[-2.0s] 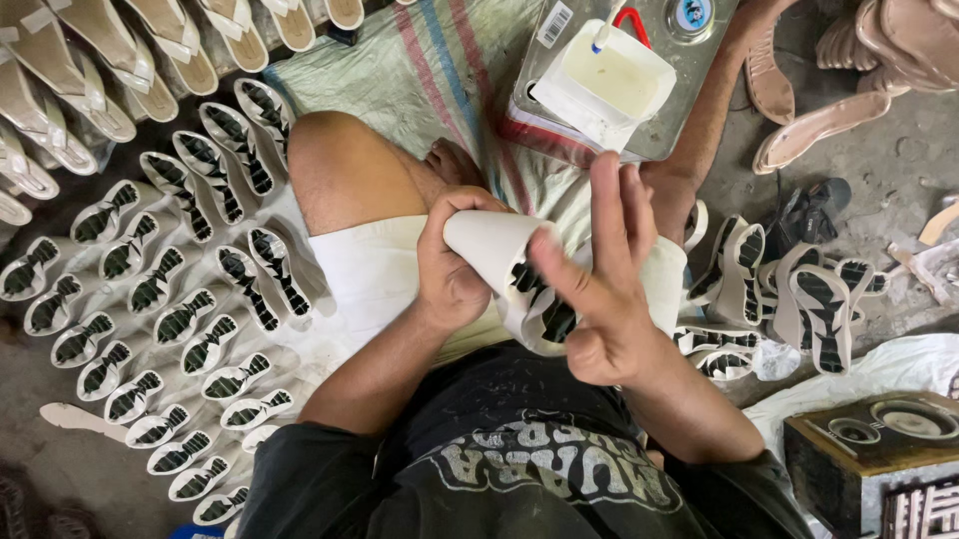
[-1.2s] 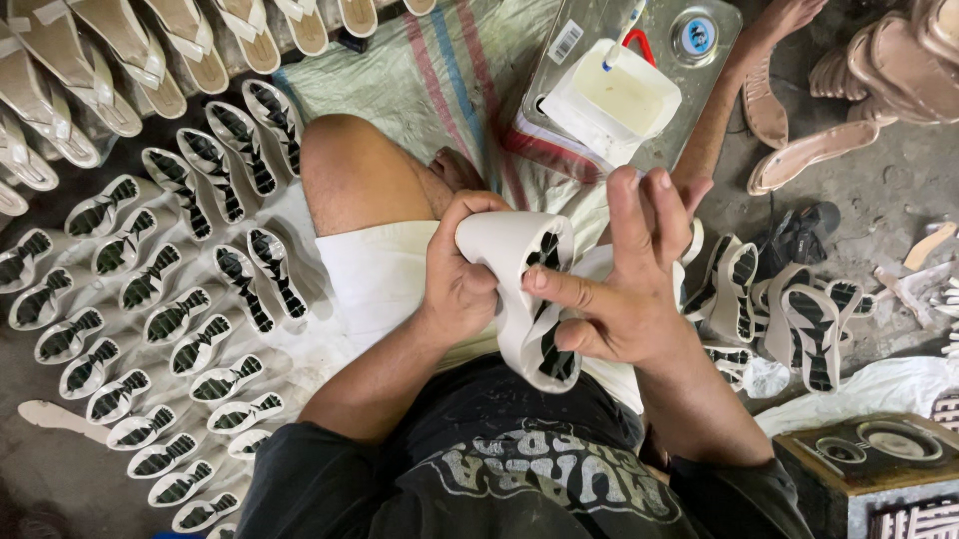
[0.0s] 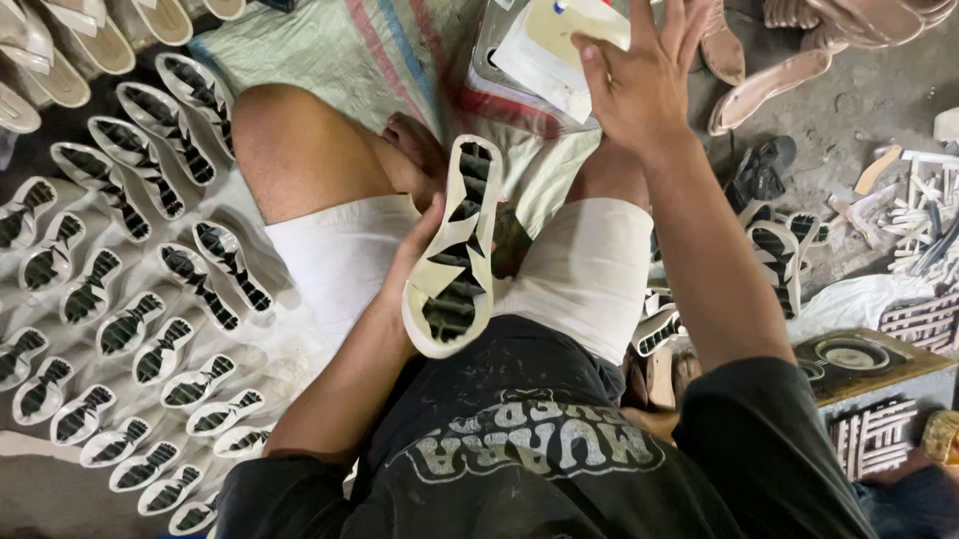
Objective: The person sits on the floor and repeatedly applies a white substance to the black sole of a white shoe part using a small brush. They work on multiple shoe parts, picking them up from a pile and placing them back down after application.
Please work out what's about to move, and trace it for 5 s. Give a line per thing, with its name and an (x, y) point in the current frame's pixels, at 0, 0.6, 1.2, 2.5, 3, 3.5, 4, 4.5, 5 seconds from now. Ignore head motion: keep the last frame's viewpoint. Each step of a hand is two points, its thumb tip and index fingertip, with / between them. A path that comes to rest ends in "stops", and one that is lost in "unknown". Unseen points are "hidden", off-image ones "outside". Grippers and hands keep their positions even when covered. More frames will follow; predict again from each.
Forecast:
white wedge sole with black core: (457, 247) (494, 268) (498, 267) (480, 236) (472, 251) (461, 222) (467, 192) (504, 197) (496, 196)
left hand: (439, 191)/(495, 202) (464, 229)/(483, 182) (466, 242)/(459, 173) (454, 243)/(408, 178) (444, 248)/(418, 177) (422, 206)/(436, 169) (411, 200)/(469, 178) (448, 228)/(452, 165) (444, 240)/(444, 173)
right hand: (588, 46)/(577, 42) (605, 243)/(534, 202) (564, 298)/(513, 231) (543, 387)/(492, 316) (556, 352)/(498, 258) (520, 325)/(486, 237) (610, 64)/(607, 78) (579, 295)/(515, 224) (552, 318)/(498, 244)

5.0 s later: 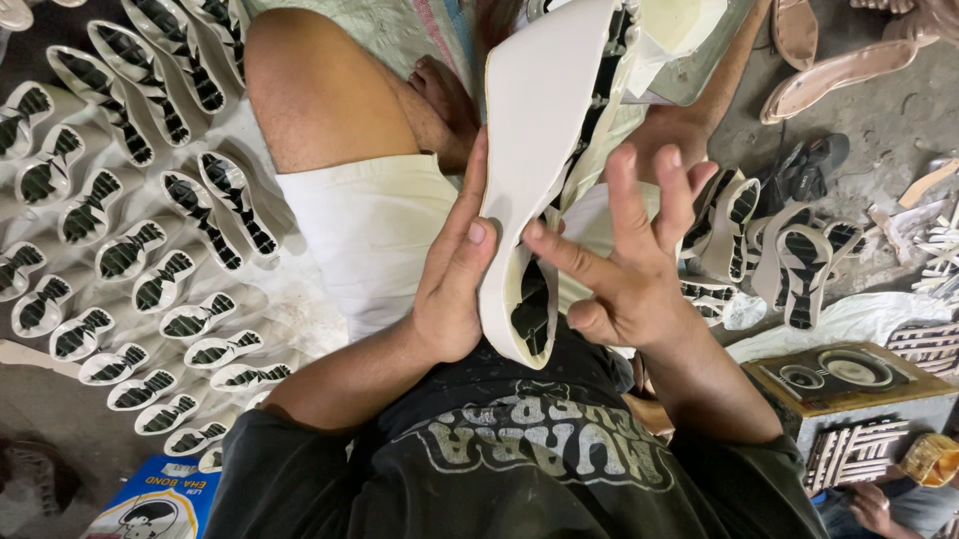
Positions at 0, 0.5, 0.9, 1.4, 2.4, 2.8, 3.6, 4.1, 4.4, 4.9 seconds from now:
white wedge sole with black core: (542, 177) (546, 185) (548, 185) (503, 169) (558, 158) (564, 159) (574, 174) (588, 186) (593, 187) (621, 186)
left hand: (479, 223)/(484, 141) (487, 223)/(490, 140) (486, 222)/(488, 141) (431, 171)/(505, 161) (476, 204)/(516, 136) (482, 208)/(522, 141) (483, 192)/(545, 160) (497, 186)/(574, 194) (492, 183)/(572, 197) (494, 165)/(575, 199)
right hand: (584, 321)/(533, 229) (582, 352)/(528, 252) (588, 373)/(523, 272) (708, 86)/(662, 65) (582, 341)/(522, 247) (573, 346)/(521, 252) (576, 390)/(514, 306) (580, 401)/(518, 313) (579, 397)/(519, 315) (861, 373)/(869, 262)

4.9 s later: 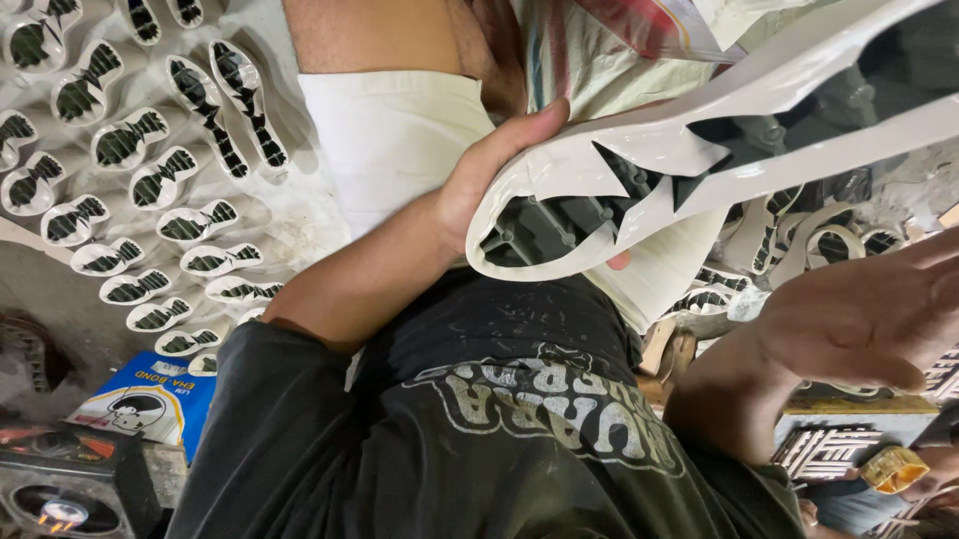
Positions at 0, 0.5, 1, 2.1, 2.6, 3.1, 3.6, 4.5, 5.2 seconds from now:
white wedge sole with black core: (704, 150) (734, 147) (630, 85) (214, 40) (284, 110) (254, 85) (269, 87) hidden hidden
white wedge sole with black core: hidden hidden hidden hidden hidden hidden hidden (716, 264) (675, 249)
left hand: (556, 103)/(642, 158) (575, 122)/(655, 133) (522, 103)/(578, 54) (221, 65)/(191, 68) (307, 136)/(275, 143) (290, 117)/(264, 128) (347, 146)/(329, 131) outside outside
right hand: (914, 395)/outside (795, 375)/(814, 284) (630, 287)/(633, 137) (760, 200)/(821, 145) (734, 186)/(799, 135) (732, 196)/(784, 147) (722, 206)/(774, 162) (657, 254)/(709, 272) (631, 227)/(678, 263)

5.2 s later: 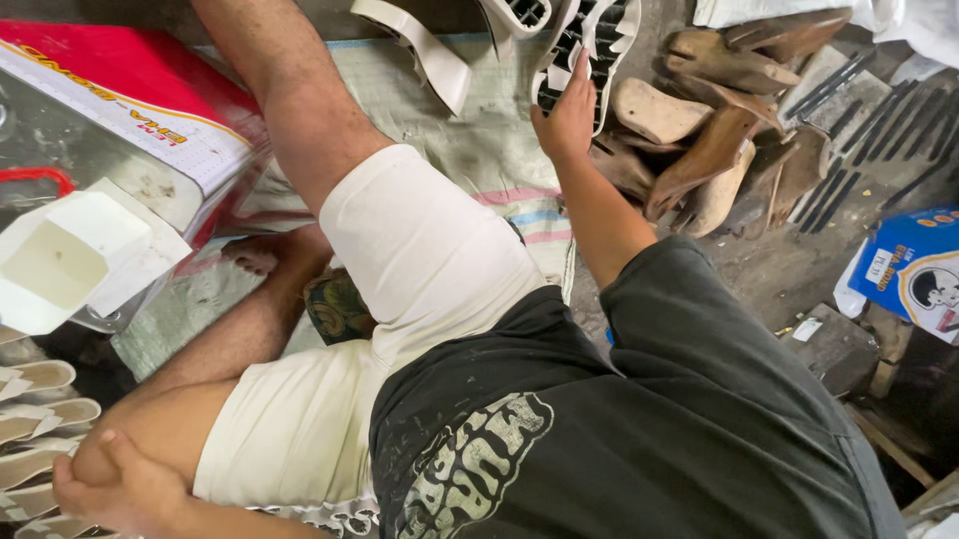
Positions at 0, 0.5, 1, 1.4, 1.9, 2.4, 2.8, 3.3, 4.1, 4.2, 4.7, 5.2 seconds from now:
white wedge sole with black core: (566, 54) (580, 55) (585, 92) (397, 231) (308, 299) (353, 303) (263, 353) (259, 367) (245, 403) (244, 402) (279, 378) (272, 363)
left hand: (18, 483)/(6, 465) (38, 470)/(22, 461) (96, 430)/(59, 422) (449, 331)/(358, 246) (320, 323)/(303, 280) (362, 312)/(351, 292) (279, 351)/(243, 328) (328, 346)/(248, 323) (177, 494)/(154, 454) (168, 498)/(156, 448) (301, 400)/(215, 363) (249, 363)/(234, 350)
right hand: (532, 105)/(591, 44) (535, 95)/(616, 39) (563, 114)/(636, 66) (432, 248)/(458, 105) (364, 301)/(330, 199) (279, 221)/(226, 131) (321, 402)/(268, 270) (377, 359)/(274, 309) (396, 302)/(329, 238) (395, 304)/(333, 239) (372, 303)/(265, 301) (359, 311)/(238, 318)

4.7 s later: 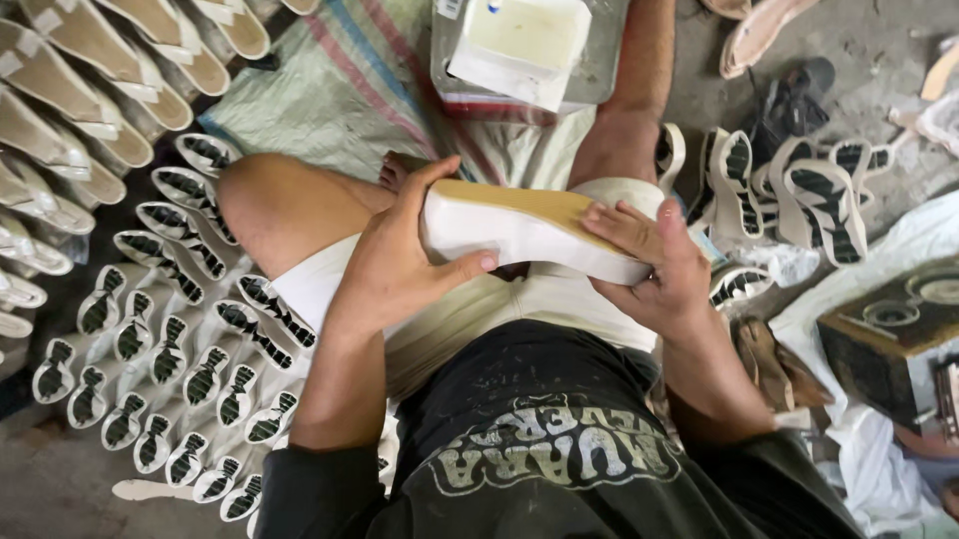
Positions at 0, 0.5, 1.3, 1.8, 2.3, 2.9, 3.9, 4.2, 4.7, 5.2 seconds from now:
white wedge sole with black core: (532, 232) (542, 221) (558, 217) (554, 220) (544, 261) (473, 245) (524, 294) stops
left hand: (492, 258)/(447, 164) (481, 194)/(456, 171) (436, 227)/(451, 198) (425, 220)/(449, 195) (519, 283)/(514, 237) (427, 229)/(484, 222) (476, 275)/(505, 225) (477, 280)/(504, 229) (478, 282)/(507, 228) (468, 274)/(505, 232)
right hand: (585, 254)/(679, 199) (581, 250)/(668, 190) (621, 224)/(764, 146) (626, 247)/(746, 133) (595, 162)/(649, 88) (549, 34)/(552, 33) (554, 280)/(502, 207) (593, 254)/(556, 142) (562, 307)/(506, 230) (580, 249)/(523, 159)

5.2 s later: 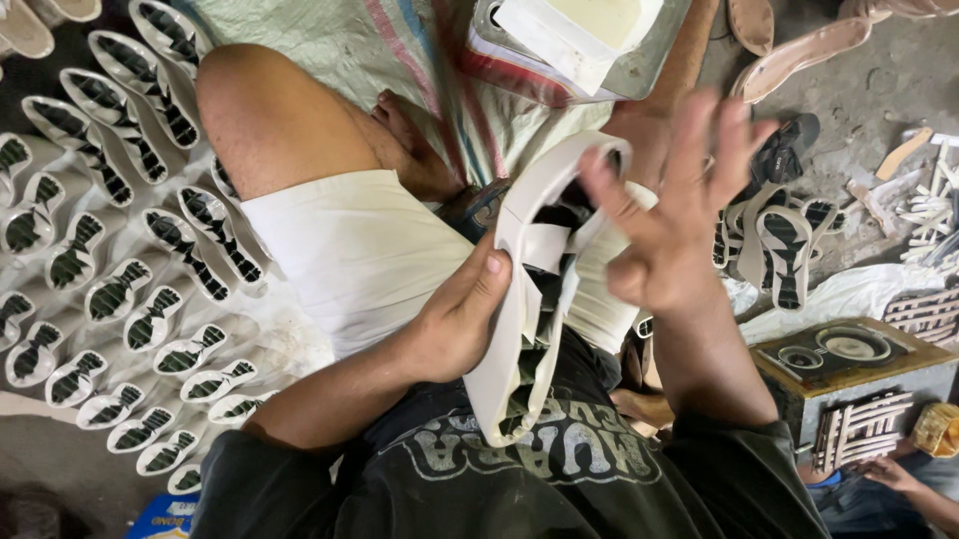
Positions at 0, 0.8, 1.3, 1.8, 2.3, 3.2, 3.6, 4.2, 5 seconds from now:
white wedge sole with black core: (536, 287) (489, 221) (525, 260) (531, 261) (526, 250) (508, 209) (477, 172) (488, 177) (506, 187)
left hand: (490, 255)/(525, 220) (446, 210)/(481, 178) (484, 242)/(516, 196) (494, 253)/(524, 201) (494, 253)/(509, 188) (463, 209)/(478, 177) (434, 197)/(466, 153) unknown
right hand: (622, 256)/(576, 151) (652, 115)/(614, 101) (568, 293)/(520, 205) (575, 319)/(524, 234) (590, 352)/(527, 268) (650, 198)/(603, 164) (624, 26)/(622, 37) (600, 274)/(519, 213) (593, 364)/(522, 283)

